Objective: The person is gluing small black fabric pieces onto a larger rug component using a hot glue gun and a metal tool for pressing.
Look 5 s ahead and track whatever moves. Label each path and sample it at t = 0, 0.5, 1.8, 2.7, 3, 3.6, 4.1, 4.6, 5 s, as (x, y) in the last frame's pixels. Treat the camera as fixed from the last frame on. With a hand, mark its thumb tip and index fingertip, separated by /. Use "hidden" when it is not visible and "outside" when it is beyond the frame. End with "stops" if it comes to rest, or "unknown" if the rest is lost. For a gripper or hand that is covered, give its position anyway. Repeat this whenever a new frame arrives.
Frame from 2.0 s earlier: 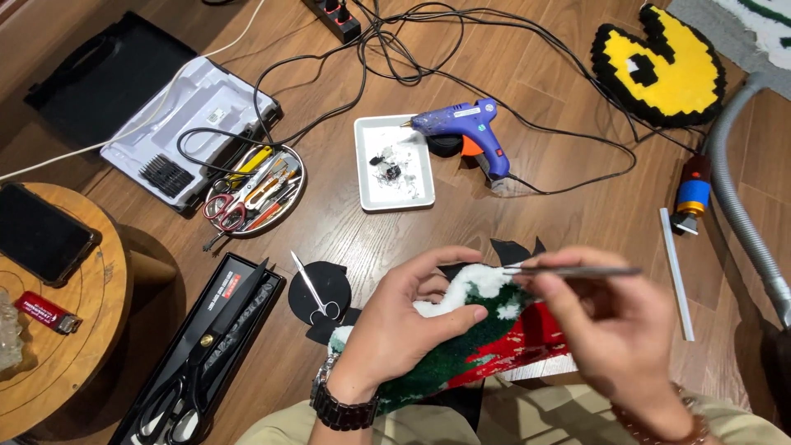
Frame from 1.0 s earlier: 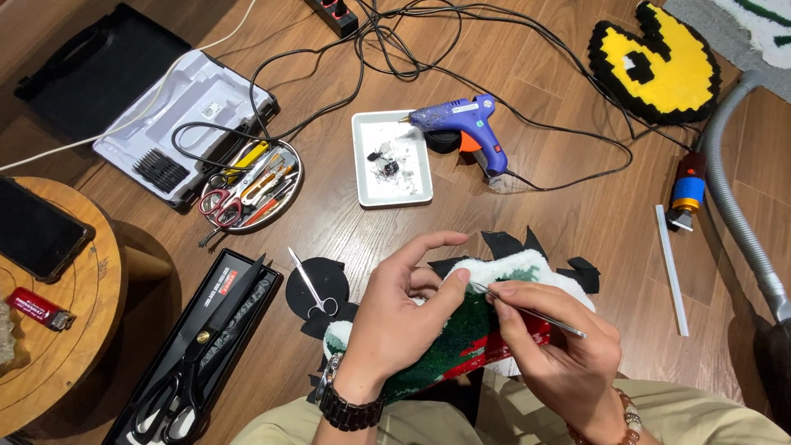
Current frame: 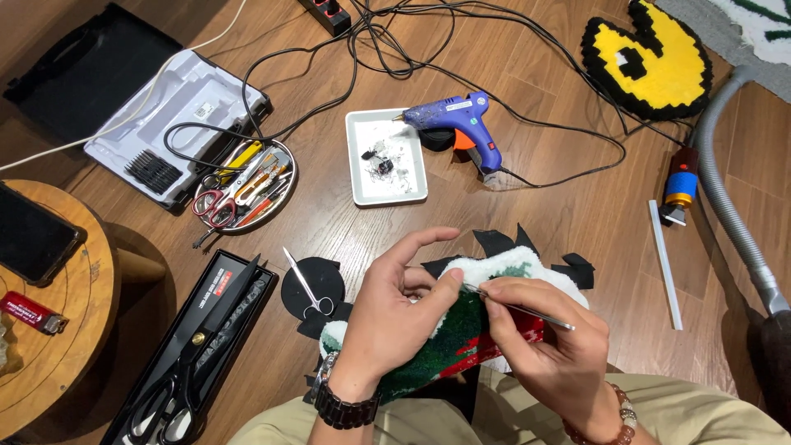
metal tweezers: (519, 307) (520, 294) (521, 302) (534, 287) (549, 276) (474, 129) (423, 128) (471, 123) (560, 275)
left hand: (454, 278)/(457, 233) (452, 279)/(456, 231) (454, 280)/(459, 231) (454, 279)/(458, 230) (454, 280)/(460, 230) (468, 315)/(468, 239) (468, 305)/(466, 238) (469, 309)/(467, 243) (454, 286)/(461, 238)
right hand: (489, 310)/(494, 291) (492, 298)/(498, 279) (494, 307)/(500, 287) (504, 298)/(508, 277) (521, 289)/(529, 266) (458, 138)/(456, 135) (416, 139)/(418, 142) (452, 146)/(447, 131) (529, 291)/(531, 264)

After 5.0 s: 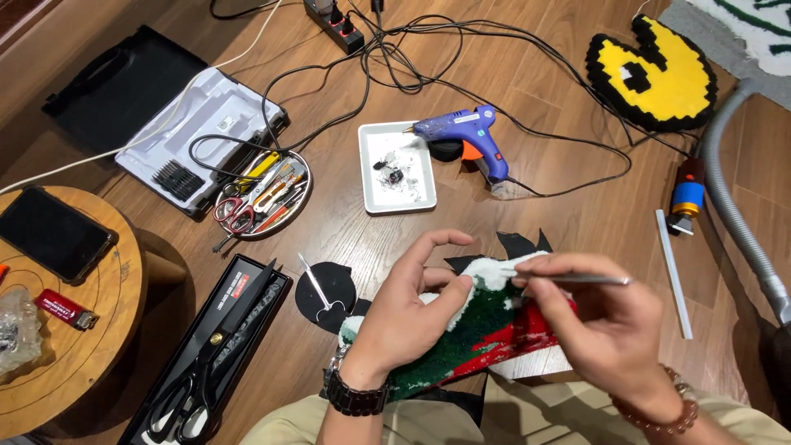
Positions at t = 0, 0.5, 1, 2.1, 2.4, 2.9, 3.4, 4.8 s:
metal tweezers: (566, 277) (552, 308) (541, 319) (543, 302) (542, 310) (530, 316) (551, 280) (556, 205)
left hand: (464, 287)/(471, 241) (475, 297)/(478, 242) (476, 304)/(481, 290) (475, 301)/(482, 283) (476, 302)/(482, 283) (476, 302)/(484, 282) (476, 302)/(482, 286) (479, 315)/(472, 278)
right hand: (537, 293)/(538, 267) (521, 308)/(524, 289) (515, 317)/(517, 295) (518, 303)/(522, 286) (518, 308)/(519, 289) (508, 310)/(511, 292) (529, 287)/(534, 269) (544, 213)/(541, 206)

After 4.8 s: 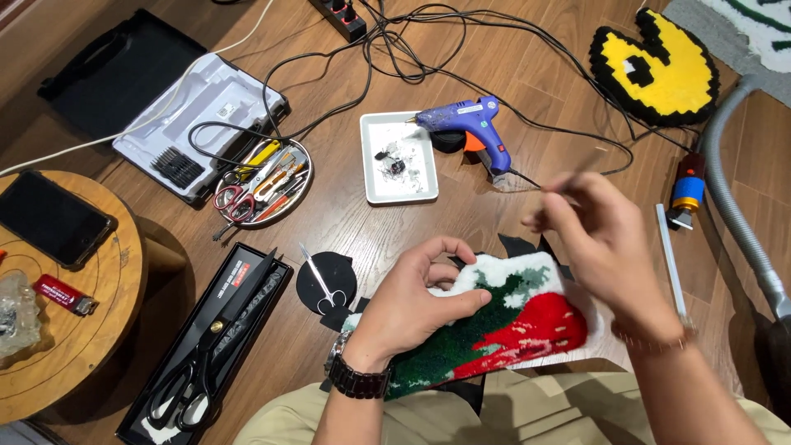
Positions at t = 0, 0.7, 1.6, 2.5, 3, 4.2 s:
green, red and white tufted rug piece: (476, 328) (477, 343) (422, 333) (423, 325) stops
metal tweezers: (562, 189) (384, 247) (324, 260) stops
slim silver scissors: (321, 282) (321, 282) (314, 275) (553, 243) (493, 333) (479, 337)
left hand: (482, 303)/(475, 267) (481, 323)/(477, 290) (415, 312)/(414, 283) (406, 288)/(417, 275) stops
right hand: (547, 202)/(544, 195) (397, 263)/(397, 258) (358, 278)/(348, 267) (561, 269)/(562, 291) (548, 340)/(540, 397) (521, 342)/(516, 397)

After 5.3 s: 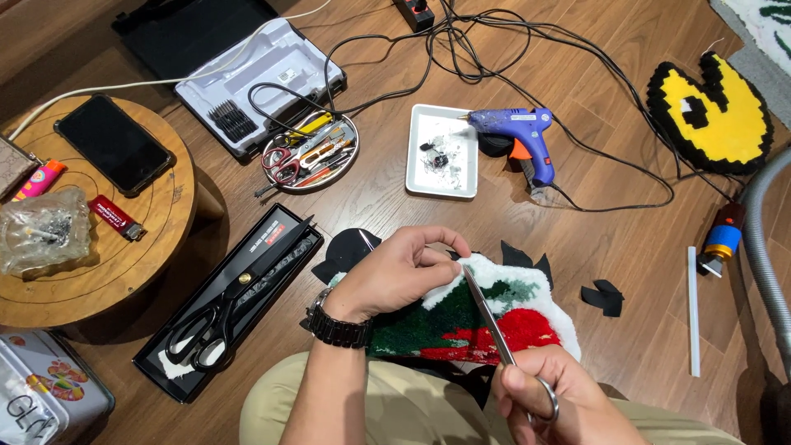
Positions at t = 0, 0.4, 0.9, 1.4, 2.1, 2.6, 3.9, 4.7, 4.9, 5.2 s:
green, red and white tufted rug piece: (454, 316) (454, 315) (454, 315) (456, 320) (460, 318) (455, 316) (454, 322) (459, 331) (473, 342) (486, 342)
slim silver scissors: (501, 341) (495, 343) (497, 347) (548, 252) (477, 144) (479, 139) (396, 213) (345, 247) stops
left hand: (450, 275)/(467, 263) (450, 275)/(467, 265) (451, 276)/(467, 265) (462, 296)/(465, 257) (465, 296)/(462, 248) (463, 294)/(464, 248) (459, 311)/(468, 265) (472, 334)/(475, 289) (486, 339)/(481, 295) (516, 352)/(501, 299)
right hand: (503, 371)/(513, 414) (492, 377)/(502, 413) (490, 387)/(510, 419) (515, 289)/(510, 271) (461, 175)/(480, 194) (466, 152)/(458, 156) (407, 237)/(408, 232) (397, 238)/(400, 267) (442, 240)/(439, 277) (591, 241)/(530, 301)

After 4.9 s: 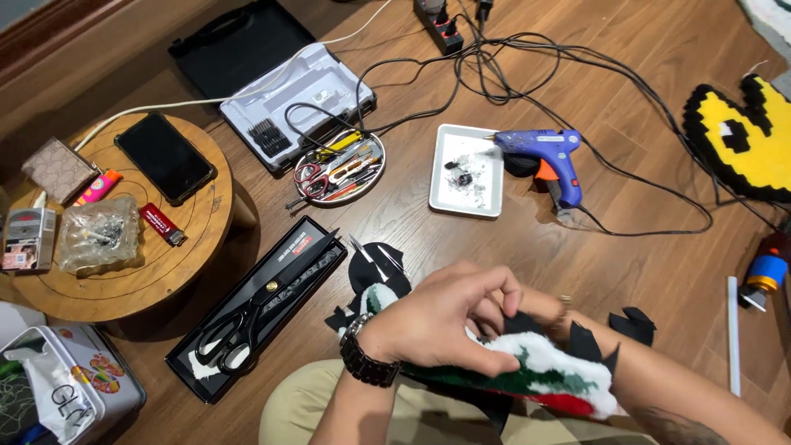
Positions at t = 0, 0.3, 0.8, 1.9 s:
green, red and white tufted rug piece: (492, 368) (507, 368) (559, 430) outside
left hand: (506, 366)/(501, 320) (537, 381)/(522, 325) outside/(578, 405) outside/(626, 408)
right hand: (463, 262)/(460, 299) (618, 269)/(553, 328) outside/(607, 355) outside/(610, 431)

